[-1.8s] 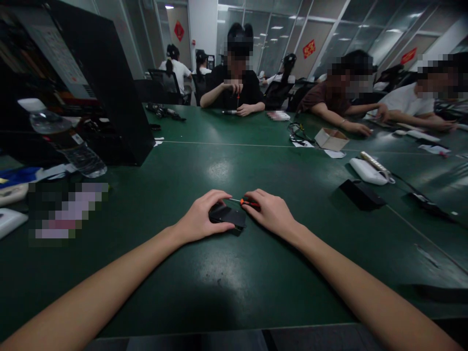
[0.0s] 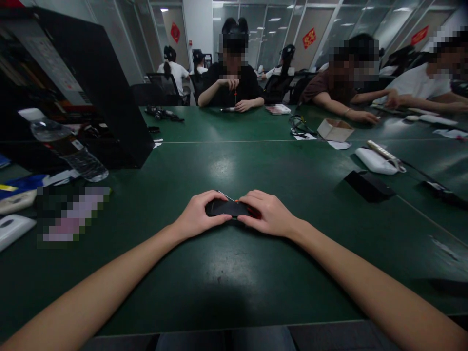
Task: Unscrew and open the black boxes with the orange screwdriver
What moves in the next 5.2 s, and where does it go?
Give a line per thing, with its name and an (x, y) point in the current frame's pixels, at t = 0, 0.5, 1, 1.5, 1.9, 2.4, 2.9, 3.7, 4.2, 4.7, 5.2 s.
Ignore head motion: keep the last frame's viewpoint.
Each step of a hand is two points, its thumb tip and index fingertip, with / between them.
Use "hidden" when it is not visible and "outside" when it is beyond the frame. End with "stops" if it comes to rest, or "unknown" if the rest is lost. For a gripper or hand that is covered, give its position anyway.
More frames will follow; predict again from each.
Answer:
flat black box lid: (230, 208) (229, 208) (230, 208) (229, 207) (227, 205) (228, 206) (232, 198) stops
left hand: (231, 218)/(228, 202) (231, 217)/(228, 202) (231, 217)/(228, 203) (231, 216)/(231, 203) (227, 208)/(229, 202) (229, 211)/(229, 200) (222, 195)/(223, 199) (217, 193)/(218, 197) (217, 192)/(219, 198) stops
right hand: (239, 219)/(238, 206) (238, 220)/(236, 207) (238, 220)/(237, 207) (239, 215)/(236, 206) (240, 211)/(237, 205) (237, 216)/(238, 206) (243, 202)/(243, 208) (243, 203)/(242, 205) (243, 205)/(245, 209) (245, 206)/(250, 211) (240, 230)/(241, 202)

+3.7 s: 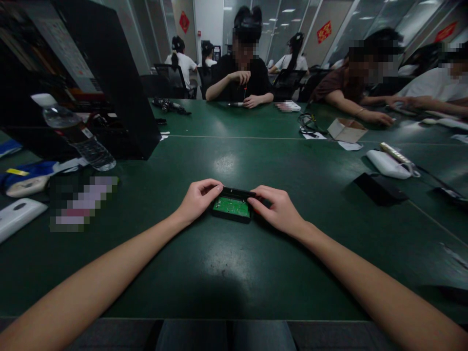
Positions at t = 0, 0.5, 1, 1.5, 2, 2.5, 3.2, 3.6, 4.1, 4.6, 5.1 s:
flat black box lid: (237, 193) (237, 194) (237, 193) (236, 193) (236, 194) (237, 195) (234, 206) (234, 197) stops
left hand: (224, 187)/(224, 191) (224, 186)/(225, 193) (225, 186)/(225, 196) (225, 185)/(225, 196) (225, 187)/(226, 193) (222, 188)/(228, 191) (226, 211)/(231, 198) (224, 208)/(230, 196) (224, 218)/(233, 198) stops
right hand: (250, 199)/(248, 201) (249, 200)/(251, 205) (251, 202)/(256, 207) (245, 225)/(247, 198) (243, 221)/(253, 208) (245, 220)/(255, 208) (248, 219)/(248, 205) (251, 203)/(247, 205) (254, 202)/(258, 210) stops

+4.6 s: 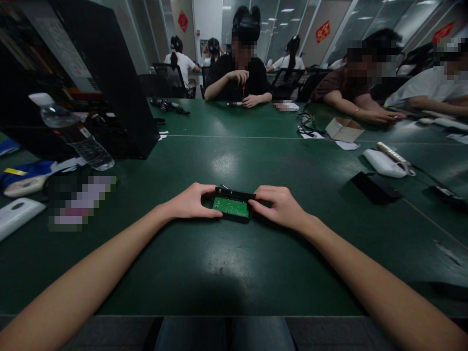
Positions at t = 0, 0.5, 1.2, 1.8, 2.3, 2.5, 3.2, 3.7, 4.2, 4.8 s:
black box with green circuit board: (233, 209) (232, 209) (232, 210) (232, 211) (227, 213) (224, 223) (408, 221) (411, 227) stops
flat black box lid: (234, 194) (234, 194) (233, 198) (232, 198) (218, 182) (216, 182) (220, 192) (222, 214) (245, 232) (411, 218)
left hand: (223, 216)/(231, 198) (223, 216)/(229, 198) (223, 216)/(227, 200) (226, 210)/(234, 198) (215, 178)/(217, 181) (212, 174)/(215, 180) (219, 181)/(221, 186) (229, 193)/(234, 194) (238, 215)/(246, 208) (237, 211)/(243, 207)
right hand: (251, 203)/(253, 209) (250, 203)/(253, 209) (251, 205)/(248, 206) (251, 206)/(248, 209) (225, 229)/(225, 201) (225, 236)/(219, 211) (398, 224)/(403, 215) (372, 227)/(374, 219) (251, 225)/(252, 223) (412, 220)/(411, 212)

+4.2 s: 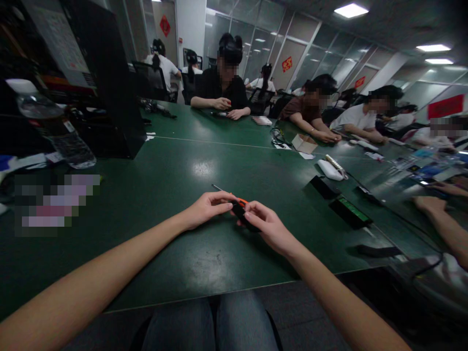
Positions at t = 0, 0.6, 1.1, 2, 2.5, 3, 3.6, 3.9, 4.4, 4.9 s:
flat black box lid: (245, 215) (347, 206) (347, 205) (348, 205) (348, 205) (348, 203) stops
orange and black screwdriver: (234, 198) (234, 198) (234, 198) (234, 198) (234, 198) (234, 198) (234, 198) (234, 198) (234, 198) (237, 209)
closed black box: (324, 189) (324, 189) (324, 189) (324, 189) (324, 189) (324, 189) (324, 189) (313, 182) (220, 184) (218, 198)
left hand: (233, 207)/(238, 203) (232, 205)/(236, 202) (233, 207)/(237, 205) (234, 211)/(238, 209) (235, 212)/(238, 210) (234, 211)/(238, 209) (233, 207)/(235, 206) (232, 204)/(233, 204) (217, 189)/(215, 173) (222, 198)/(222, 194)
right hand: (245, 215)/(244, 215) (348, 209)/(348, 204) (350, 211)/(351, 205) (346, 205)/(342, 204) (342, 196)/(342, 198) (342, 187)/(346, 198) (353, 177)/(349, 187) (305, 177)/(308, 173) (231, 204)/(222, 186) (242, 211)/(242, 206)

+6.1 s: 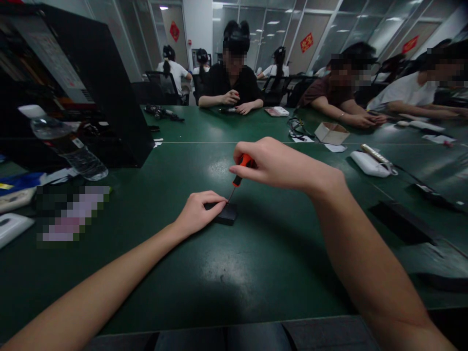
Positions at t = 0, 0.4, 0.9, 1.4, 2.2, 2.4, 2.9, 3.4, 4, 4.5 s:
orange and black screwdriver: (238, 180) (240, 181) (236, 184) (233, 187) (232, 187) (233, 187) (229, 194) (221, 200) stops
left hand: (225, 202)/(231, 205) (226, 203)/(231, 205) (226, 202)/(231, 205) (225, 203)/(231, 205) (232, 219)/(230, 202) (231, 219)/(231, 198) (231, 219)/(231, 203) (227, 209)/(234, 209) stops
right hand: (231, 173)/(238, 168) (235, 169)/(241, 166) (232, 171)/(240, 167) (229, 176)/(233, 173) (240, 182)/(225, 176) (237, 180)/(227, 174) (234, 184)/(227, 183) (228, 189)/(215, 187) (228, 189)/(216, 175) (225, 184)/(223, 173)

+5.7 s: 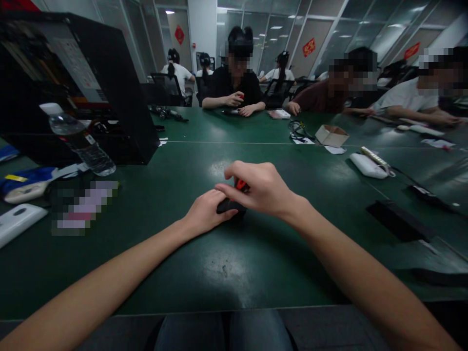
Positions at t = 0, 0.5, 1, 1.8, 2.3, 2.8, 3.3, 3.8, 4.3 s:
orange and black screwdriver: (238, 188) (275, 189) (273, 189) (273, 206) (266, 208) (263, 207) (260, 199) (254, 199) hidden
left hand: (236, 212)/(235, 200) (236, 214)/(233, 199) (236, 215)/(233, 200) (236, 217)/(229, 202) (236, 218)/(231, 203) (242, 221)/(237, 204) stops
right hand: (221, 188)/(228, 184) (285, 166)/(290, 180) (280, 167)/(284, 178) (262, 211)/(277, 212) (263, 210)/(277, 212) (259, 204)/(273, 208) (252, 194)/(264, 197) (245, 190)/(254, 198) (244, 203)/(251, 204)

